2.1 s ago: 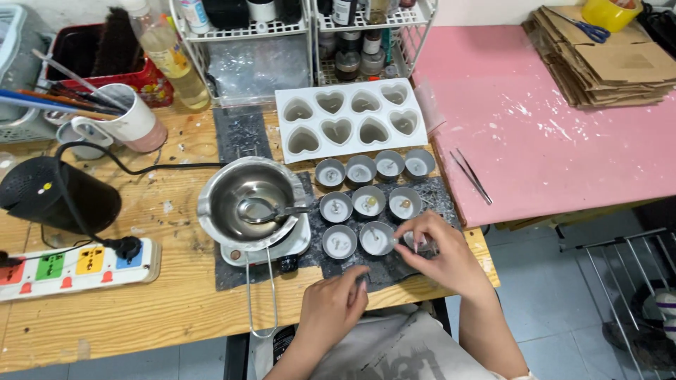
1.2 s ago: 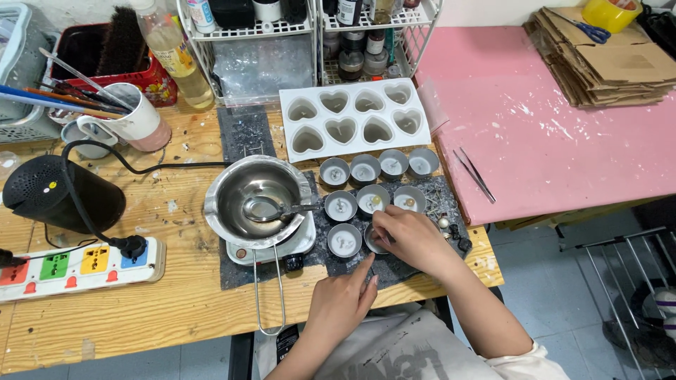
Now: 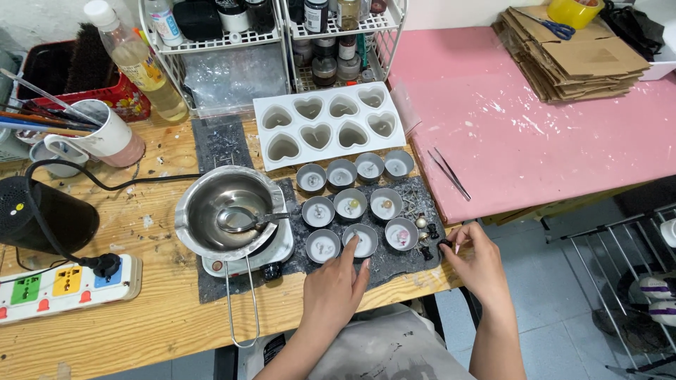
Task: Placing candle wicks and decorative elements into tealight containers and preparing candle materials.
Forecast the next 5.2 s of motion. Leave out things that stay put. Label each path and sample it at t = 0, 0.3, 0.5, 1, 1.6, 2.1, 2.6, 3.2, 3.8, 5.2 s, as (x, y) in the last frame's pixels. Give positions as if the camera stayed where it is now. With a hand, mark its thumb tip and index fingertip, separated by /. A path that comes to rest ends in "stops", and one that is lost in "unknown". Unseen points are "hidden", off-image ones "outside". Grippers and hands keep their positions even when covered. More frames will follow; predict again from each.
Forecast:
round black charm: (445, 244) (450, 221) (429, 178) (393, 158) stops
black bow charm: (432, 230) (432, 230) (432, 230) (432, 230) (432, 230) (432, 230) (433, 196) (380, 168) (375, 166) (373, 168)
left hand: (366, 265)/(354, 240) (382, 249)/(373, 222) (399, 225)/(387, 197) (412, 204)/(395, 181) (412, 204)/(396, 179) (383, 213)/(369, 188) (382, 209)/(368, 183) stops
right hand: (445, 247)/(464, 244) (455, 225)/(473, 227) (438, 181)/(455, 183) (403, 155)/(413, 155) (403, 155)/(415, 154) (438, 233)/(448, 222) (433, 204)/(451, 194) (386, 173)/(375, 151) (379, 176)/(372, 153) (378, 165)/(378, 158)

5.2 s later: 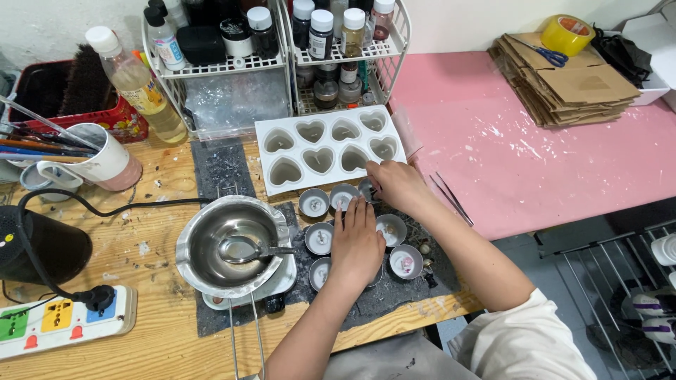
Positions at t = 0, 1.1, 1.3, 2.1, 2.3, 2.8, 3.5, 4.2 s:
black bow charm: (430, 280) (442, 270) (443, 262) (339, 277) (328, 280) (323, 281) (325, 277) (330, 275)
left hand: (379, 233)/(366, 203) (371, 237)/(378, 223) (370, 231)/(370, 212) (334, 333)/(312, 300) (333, 332)/(314, 297) (335, 319)/(321, 286) (334, 307)/(323, 285) (371, 308)/(376, 292)
right hand: (379, 187)/(379, 180) (445, 278)/(464, 269) (446, 270)/(467, 264) (342, 284)/(354, 276) (331, 283)/(338, 273) (333, 279)/(334, 271) (346, 297)/(338, 280) (440, 270)/(449, 259)

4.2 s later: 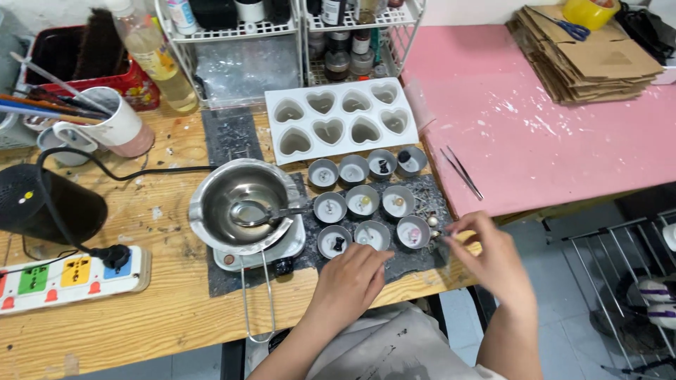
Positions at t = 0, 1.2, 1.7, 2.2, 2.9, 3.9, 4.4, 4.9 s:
tiny dark bead: hidden (449, 230) (450, 229) (459, 211) (361, 176) (413, 148) (416, 154) (416, 154)
left hand: (381, 271)/(387, 255) (429, 272)/(429, 248) (428, 276)/(428, 254) (426, 271)/(429, 252) (400, 252)/(382, 213) (400, 259)/(386, 219) stops
right hand: (451, 238)/(461, 227) (457, 237)/(468, 233) (451, 233)/(459, 228) (464, 218)/(489, 211) (367, 183)/(364, 171) (420, 150)/(420, 137) (435, 156)/(438, 142) (429, 167)/(430, 147)

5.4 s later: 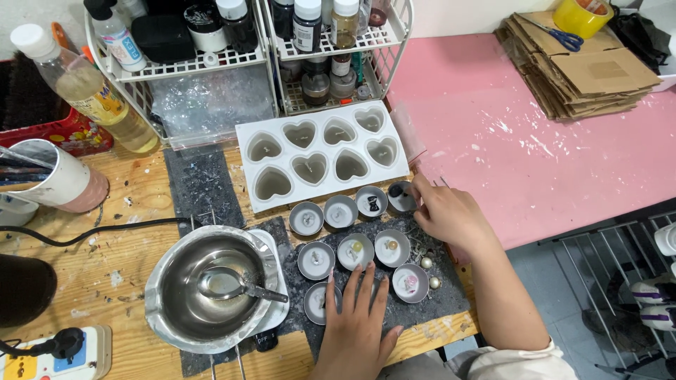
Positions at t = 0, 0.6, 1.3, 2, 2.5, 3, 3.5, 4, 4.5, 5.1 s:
tealight cup with pink charm: (410, 283) (410, 283) (410, 283) (408, 278) (425, 270) (407, 288) stops
small dark metallic charm: hidden hidden hidden hidden hidden hidden hidden (438, 288) (446, 275) (433, 259)
left hand: (401, 332)/(382, 280) (400, 331)/(381, 282) (407, 327)/(404, 288) (423, 354)/(411, 317) (411, 308)/(392, 275) (417, 355)/(400, 318) (416, 344)/(404, 307) (418, 344)/(412, 309) (417, 347)/(413, 311) (417, 362)/(413, 325)
right hand: (422, 210)/(418, 190) (421, 213)/(420, 192) (474, 221)/(487, 207) (404, 301)/(424, 264) (423, 288)/(446, 261) (408, 311)/(433, 278) (447, 293)/(469, 277) (440, 300)/(449, 290) (448, 285)/(457, 276) (436, 273)/(440, 262)

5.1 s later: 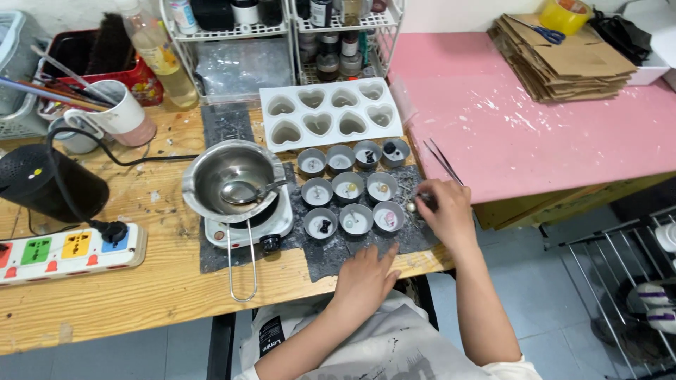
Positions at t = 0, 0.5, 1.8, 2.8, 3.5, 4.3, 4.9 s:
small dark metallic charm: (416, 194) (362, 163) (336, 157) stops
white pearl bead: (427, 224) (427, 224) (427, 224) (427, 224) (425, 214) (419, 210) (419, 210)
small clear zip bag: (402, 102) (402, 102) (402, 102) (402, 102) (402, 102) (402, 102) (424, 111)
left hand: (397, 275)/(395, 244) (379, 235)/(367, 202) (369, 227)/(357, 198) (371, 224)/(362, 197) (404, 237)/(403, 214) (426, 253)/(429, 245) (424, 261)/(433, 250)
right hand: (417, 202)/(420, 190) (366, 165)/(365, 152) (353, 160)/(335, 149) (421, 164)/(420, 144) (429, 217)/(430, 202) (436, 187)/(443, 175) (443, 103)/(456, 87)

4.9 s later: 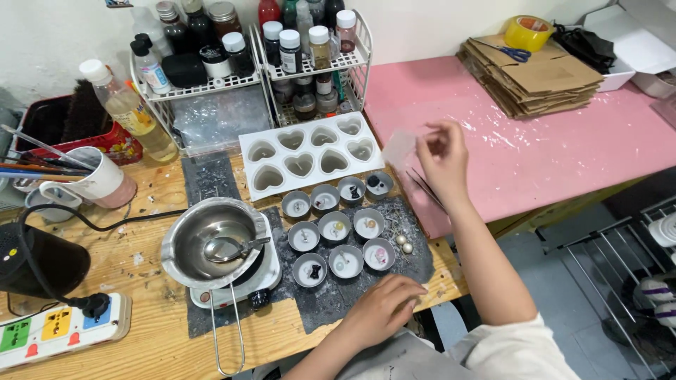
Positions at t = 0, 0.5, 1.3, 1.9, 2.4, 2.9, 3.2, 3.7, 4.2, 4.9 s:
white pearl bead: (400, 240) (403, 236) (409, 229) hidden hidden hidden hidden hidden hidden hidden
white pearl bead: (407, 248) (407, 248) (407, 248) (407, 246) (399, 221) hidden hidden hidden hidden hidden
small clear zip bag: (400, 148) (389, 251) (367, 240) stops
left hand: (413, 307)/(422, 294) (407, 287)/(394, 232) (389, 263)/(368, 229) (391, 265)/(367, 223) (393, 270)/(372, 226) stops
right hand: (416, 143)/(427, 128) (415, 237)/(421, 222) (407, 239)/(423, 229) (404, 254)/(412, 239) (399, 233)/(409, 214) (400, 234)/(415, 221) (408, 243)/(420, 226) (406, 265)/(410, 258) (415, 257)/(419, 254) (413, 232)/(426, 222)

